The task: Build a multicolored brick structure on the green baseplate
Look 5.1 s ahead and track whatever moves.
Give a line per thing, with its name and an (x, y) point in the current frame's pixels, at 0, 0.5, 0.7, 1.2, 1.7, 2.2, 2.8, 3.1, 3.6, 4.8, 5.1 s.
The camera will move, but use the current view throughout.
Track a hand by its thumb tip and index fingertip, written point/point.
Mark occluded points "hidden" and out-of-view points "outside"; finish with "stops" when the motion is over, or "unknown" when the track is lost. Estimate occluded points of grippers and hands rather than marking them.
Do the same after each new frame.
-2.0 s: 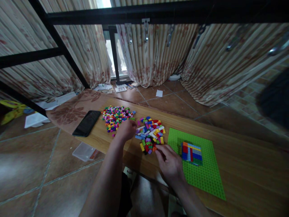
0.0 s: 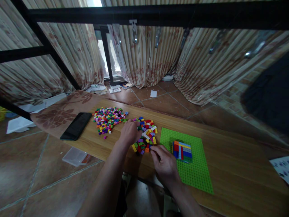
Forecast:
left hand: (140, 132)/(140, 127) (140, 130)/(138, 126) (139, 131)/(139, 126) (136, 131)/(140, 128) (134, 126)/(139, 125) (139, 126)/(141, 127) (132, 123)/(134, 122) (136, 124)/(140, 118) (137, 123)/(139, 123) (138, 124)/(139, 123) (153, 136)/(155, 132)
right hand: (153, 151)/(149, 149) (152, 151)/(148, 150) (153, 152)/(148, 151) (153, 152)/(148, 151) (153, 152)/(148, 152) (153, 153)/(149, 152) (153, 153)/(149, 153) (153, 153)/(148, 154) (153, 153)/(148, 153) (152, 153)/(147, 153) (157, 147)/(157, 138)

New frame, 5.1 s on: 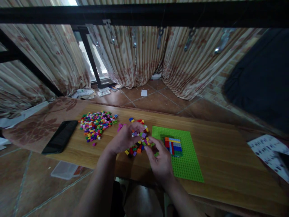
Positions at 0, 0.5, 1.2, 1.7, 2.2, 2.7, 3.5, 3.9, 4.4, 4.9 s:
lime green brick: hidden (148, 141) (146, 143) (148, 142) (157, 146) (166, 150) (167, 149) (164, 150) (162, 146) (162, 149)
left hand: (142, 137)/(144, 133) (149, 144)/(154, 136) (150, 147)/(152, 139) (149, 147)/(153, 135) (158, 150)/(160, 146) (167, 153)/(166, 152) (168, 156)/(167, 151) (164, 153)/(167, 150) (160, 151)/(163, 143) (163, 152)/(164, 149)
right hand: (147, 147)/(147, 138) (150, 144)/(148, 141) (156, 144)/(154, 142) (145, 151)/(142, 152) (174, 146)/(170, 146) (197, 139)/(195, 140) (191, 139)/(190, 140) (190, 139)/(188, 140) (187, 138)/(185, 140) (187, 138)/(186, 140)

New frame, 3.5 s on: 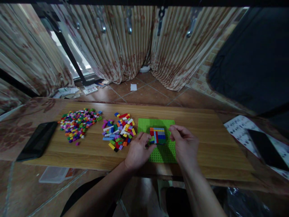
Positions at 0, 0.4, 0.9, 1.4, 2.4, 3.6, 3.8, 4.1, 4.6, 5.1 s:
lime green brick: (152, 139) (149, 141) (147, 137) (147, 140) (147, 133) hidden hidden hidden hidden hidden
left hand: (153, 145)/(151, 141) (149, 143)/(151, 140) (146, 142)/(148, 134) (147, 143)/(149, 139) (149, 136)/(150, 131) (153, 136)/(151, 132) (149, 130)/(148, 129) (133, 123)/(136, 122) (123, 130)/(125, 131) (123, 126)/(127, 125)
right hand: (171, 127)/(170, 128) (169, 127)/(169, 128) (167, 127)/(166, 128) (167, 127)/(167, 128) (167, 127)/(170, 124) (166, 131)/(164, 128) (169, 130)/(168, 127) (171, 128)/(171, 125) (146, 139)/(149, 126) (145, 139)/(149, 126)

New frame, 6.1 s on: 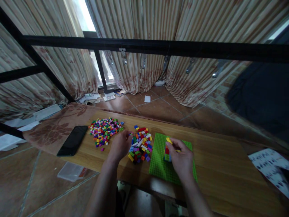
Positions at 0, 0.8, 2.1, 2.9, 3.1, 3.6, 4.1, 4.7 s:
yellow brick: (169, 140) (178, 144) (180, 149) stops
left hand: (131, 135)/(133, 135) (163, 146)/(165, 141) (172, 156)/(178, 150) (170, 156)/(180, 149) (169, 158)/(181, 150) (169, 158)/(181, 151) (169, 157)/(180, 151) (168, 155)/(178, 151)
right hand: (168, 142)/(167, 140) (182, 146)/(177, 143) (178, 152)/(179, 149) (179, 152)/(179, 149) (179, 152)/(179, 148) (178, 152)/(178, 149) stops

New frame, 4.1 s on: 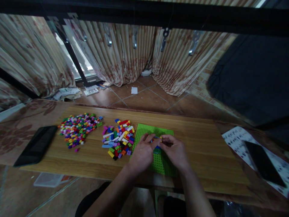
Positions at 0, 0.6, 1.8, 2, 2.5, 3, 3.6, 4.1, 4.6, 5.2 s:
long white brick: hidden hidden hidden hidden hidden (126, 131) (144, 138) (147, 136) (150, 135) (153, 136)
left hand: (151, 148)/(162, 141) (150, 146)/(160, 141) (117, 132)/(121, 129) (116, 138)/(121, 137) (120, 139)/(120, 140) (125, 134)/(124, 136) (141, 141)/(144, 140) (142, 137)/(147, 136) (145, 137)/(151, 136) (147, 137)/(153, 135)
right hand: (159, 143)/(160, 139) (158, 143)/(159, 140) (159, 152)/(158, 133) (159, 151)/(159, 134) (159, 151)/(158, 134) (159, 152)/(157, 133) (161, 150)/(163, 132) (160, 144)/(162, 132) (159, 143)/(160, 132) (157, 142)/(157, 132)

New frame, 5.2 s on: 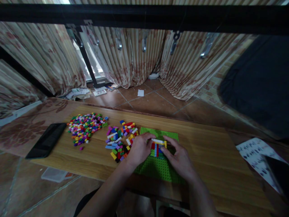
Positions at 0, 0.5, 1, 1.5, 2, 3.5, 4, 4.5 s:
left hand: (151, 141)/(157, 140) (151, 141)/(158, 139) (150, 137)/(155, 135) (153, 137)/(156, 138) (153, 139)/(157, 139) (150, 140)/(153, 137) (145, 140)/(149, 136) (125, 142)/(127, 144)
right hand: (162, 147)/(163, 137) (162, 142)/(158, 138) (162, 141)/(158, 139) (162, 142)/(158, 139) (162, 140)/(158, 141) (166, 143)/(165, 142) (163, 143)/(163, 141) (158, 160)/(160, 138)

